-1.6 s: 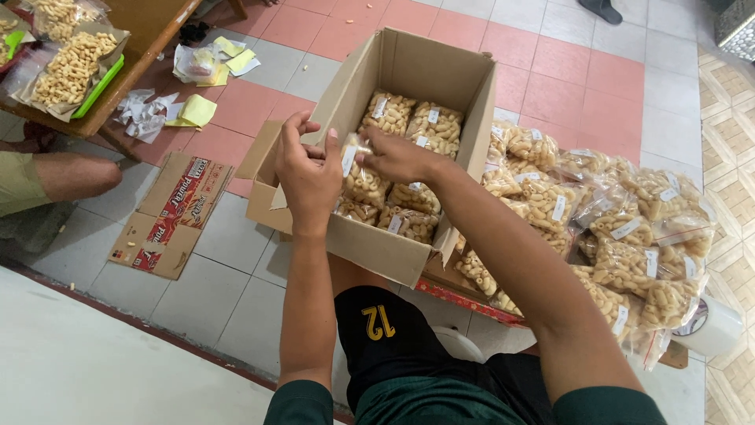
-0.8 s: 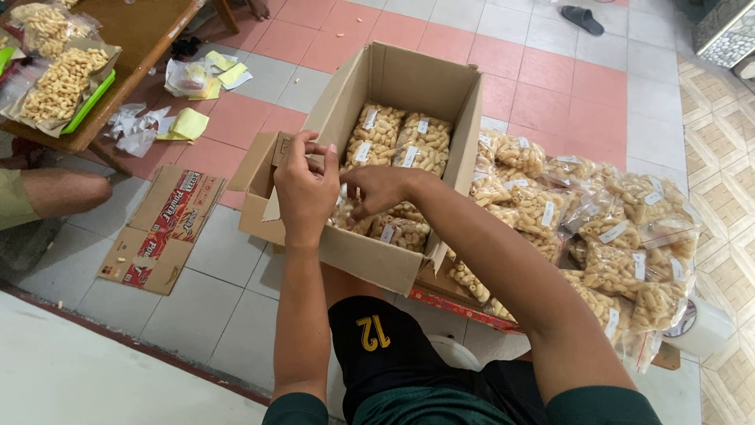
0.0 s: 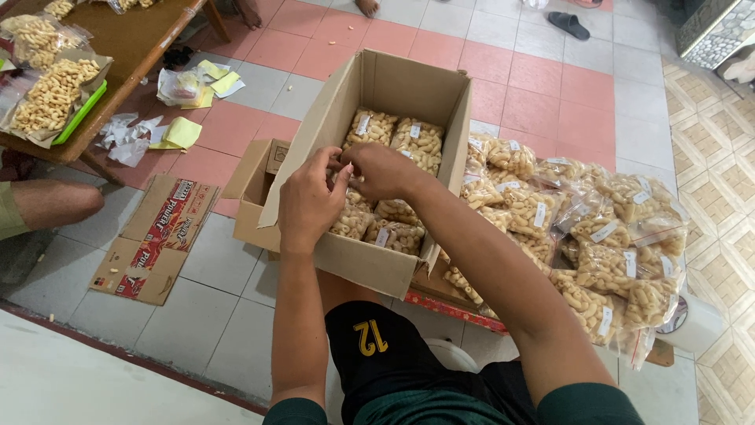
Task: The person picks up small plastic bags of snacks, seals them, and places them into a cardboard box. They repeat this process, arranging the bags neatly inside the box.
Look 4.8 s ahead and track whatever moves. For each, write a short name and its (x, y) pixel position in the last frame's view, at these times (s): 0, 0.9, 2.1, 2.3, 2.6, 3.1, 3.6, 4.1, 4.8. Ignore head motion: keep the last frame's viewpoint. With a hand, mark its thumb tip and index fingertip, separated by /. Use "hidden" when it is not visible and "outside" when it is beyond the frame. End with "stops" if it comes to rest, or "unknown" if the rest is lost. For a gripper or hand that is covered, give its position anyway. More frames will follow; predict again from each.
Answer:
clear bag of macaroni snacks: (661, 220) (661, 220) (691, 228) (702, 228) (694, 225) outside (675, 248) (623, 268) (603, 282)
left hand: (349, 165)/(340, 153) (391, 195)/(393, 193) (691, 234)/(691, 207) (711, 249)/(703, 199) (693, 243)/(685, 211) outside (643, 273)/(630, 225) (604, 286)/(575, 230) (585, 259)/(592, 271)
right hand: (347, 183)/(343, 172) (691, 280)/(685, 278) outside outside outside outside (707, 304)/(685, 270) (626, 267)/(614, 262) (601, 269)/(594, 266)

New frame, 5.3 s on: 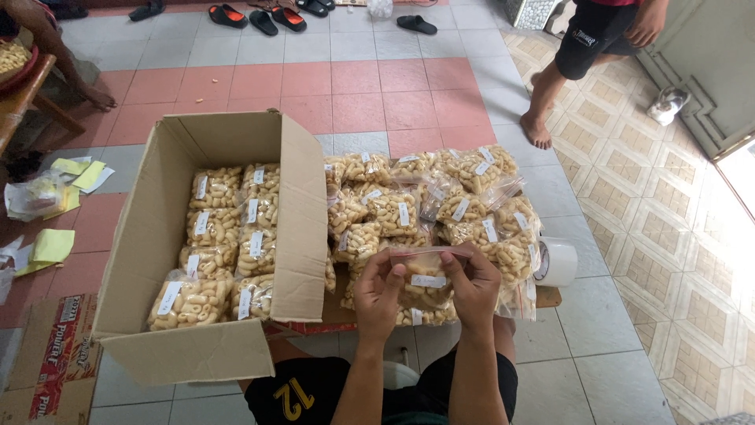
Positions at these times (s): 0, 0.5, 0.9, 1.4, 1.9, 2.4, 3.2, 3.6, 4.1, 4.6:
clear bag of macaroni snacks: (423, 276) (415, 281) (416, 282) (423, 277) (413, 277) stops
left hand: (398, 265)/(405, 255) (390, 261)/(392, 251) (395, 262)/(400, 263) (411, 271)/(414, 265) (399, 258)/(405, 270) (385, 259)/(399, 273) (393, 269)/(401, 271) (388, 268)/(395, 269) (387, 262)/(397, 267) (381, 259)/(400, 252)
right hand: (445, 252)/(439, 254) (434, 258)/(427, 260) (435, 259)/(435, 265) (450, 250)/(445, 250) (413, 280)/(423, 253) (434, 256)/(419, 255) (429, 258)/(428, 256) (419, 275)/(416, 254) (439, 252)/(425, 252) (443, 252)/(427, 261)

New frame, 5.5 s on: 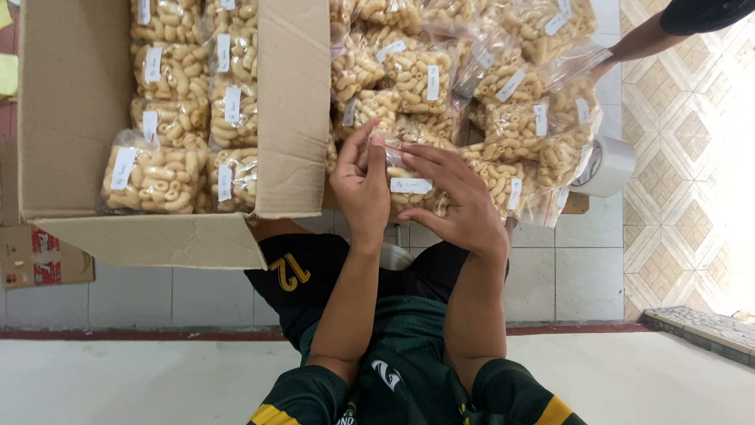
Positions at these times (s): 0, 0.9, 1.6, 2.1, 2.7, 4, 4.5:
clear bag of macaroni snacks: (413, 184) (432, 170) (424, 162) (424, 162) (426, 162) (447, 136) (465, 105)
left hand: (377, 144)/(378, 123) (435, 189)/(406, 142) (412, 165)/(389, 127) (412, 164)/(393, 131) (415, 164)/(396, 132) (430, 162)/(398, 112) (422, 178)/(413, 126)
right hand: (394, 214)/(402, 158) (449, 176)/(468, 141) (424, 182)/(457, 127) (423, 179)/(458, 128) (425, 179)/(459, 128) (444, 157)/(490, 113) (445, 133)/(501, 81)

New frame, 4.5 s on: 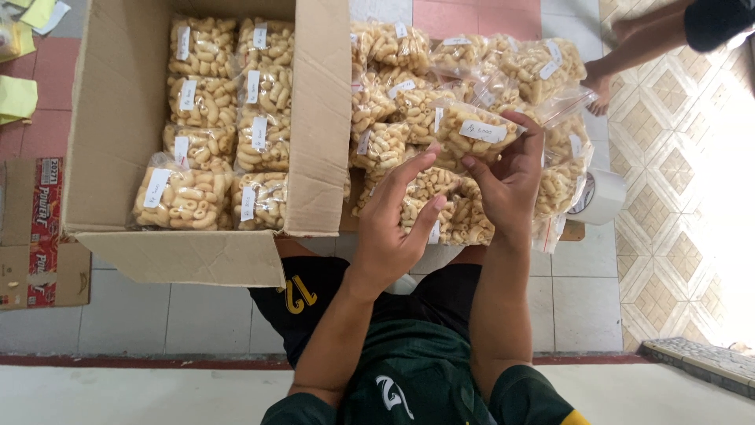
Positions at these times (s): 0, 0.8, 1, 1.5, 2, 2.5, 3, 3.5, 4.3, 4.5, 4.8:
clear bag of macaroni snacks: (474, 136) (392, 45) (322, 17) (191, 89) (195, 138) stops
left hand: (441, 197)/(435, 152) (162, 136)/(140, 103) (85, 136)/(84, 92) (145, 164)/(140, 152) (173, 200)/(168, 189) (173, 196)/(155, 177) (188, 202)/(163, 163) (188, 197)/(169, 166) (179, 193)/(148, 146) stops
right hand: (455, 160)/(506, 116) (374, 78)/(399, 12) (303, 48)/outside (203, 117)/(159, 54) (168, 135)/(168, 107) (188, 167)/(153, 120) (180, 156)/(156, 123) (179, 149)/(170, 127) (271, 151)/(267, 147) (269, 145)/(269, 147) (181, 96)/(199, 95)

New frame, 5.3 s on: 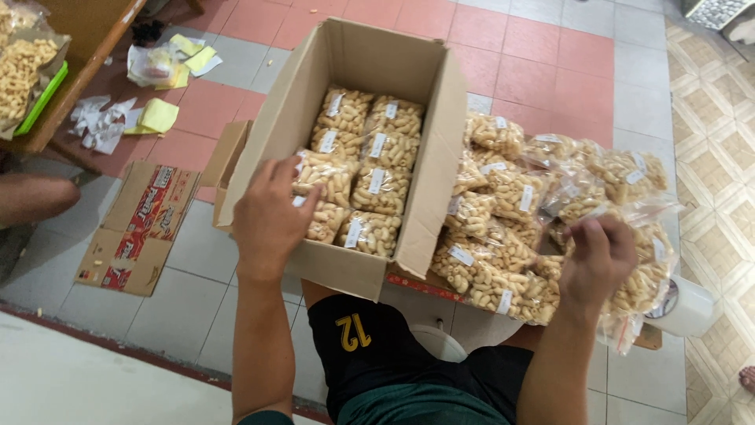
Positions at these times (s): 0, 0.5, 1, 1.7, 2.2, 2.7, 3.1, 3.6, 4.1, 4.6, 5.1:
clear bag of macaroni snacks: (626, 176) (626, 176) (626, 176) (636, 180) (684, 202) (551, 266) (535, 260) (520, 259) (520, 262) (532, 265) (528, 270)
left hand: (321, 185)/(299, 158) (426, 235)/(420, 229) (515, 283)/(516, 274) (561, 304)/(565, 299) (533, 294)/(539, 288) (546, 266)/(531, 216) (526, 252)/(524, 247) (508, 245)/(500, 226) (511, 247)/(500, 226) (517, 255)/(515, 235) (510, 242)/(494, 220)
right hand: (587, 220)/(586, 228) (673, 287)/(666, 291) (654, 287)/(652, 290) (658, 215)/(651, 214) (677, 201)/(708, 190) (595, 268)/(605, 254) (577, 270)/(615, 236) (547, 264)/(582, 243) (578, 280)/(601, 270) (533, 280)/(543, 261) (522, 292)/(544, 254)

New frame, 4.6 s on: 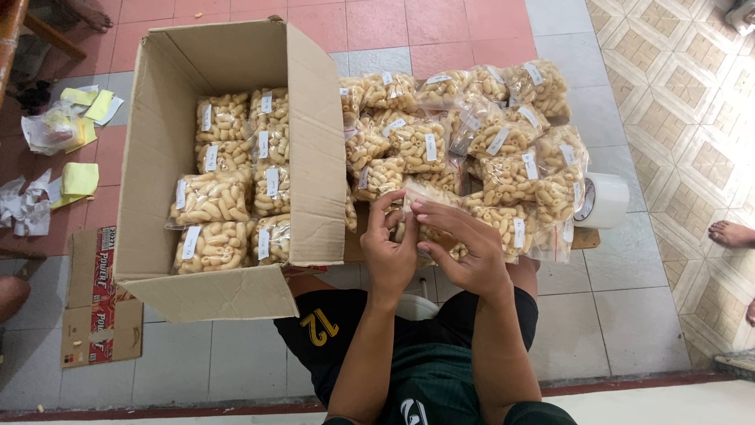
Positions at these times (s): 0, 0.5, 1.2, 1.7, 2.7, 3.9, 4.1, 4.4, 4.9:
clear bag of macaroni snacks: (429, 220) (425, 227) (448, 211) (446, 211) (435, 186) (438, 196) (436, 194) (437, 201) (433, 213)
left hand: (412, 215)/(404, 197) (397, 207)/(375, 190) (420, 204)/(396, 179) (442, 214)/(418, 172) (423, 209)/(387, 171) (422, 228)/(393, 186) (420, 228)/(391, 187) (403, 227)/(398, 201) (388, 218)/(393, 216)
right hand: (417, 239)/(418, 219) (410, 254)/(420, 211) (448, 232)/(497, 174) (450, 235)/(492, 171) (451, 201)/(473, 158) (451, 205)/(475, 165) (446, 202)/(470, 162) (455, 206)/(471, 168) (455, 216)/(463, 178)

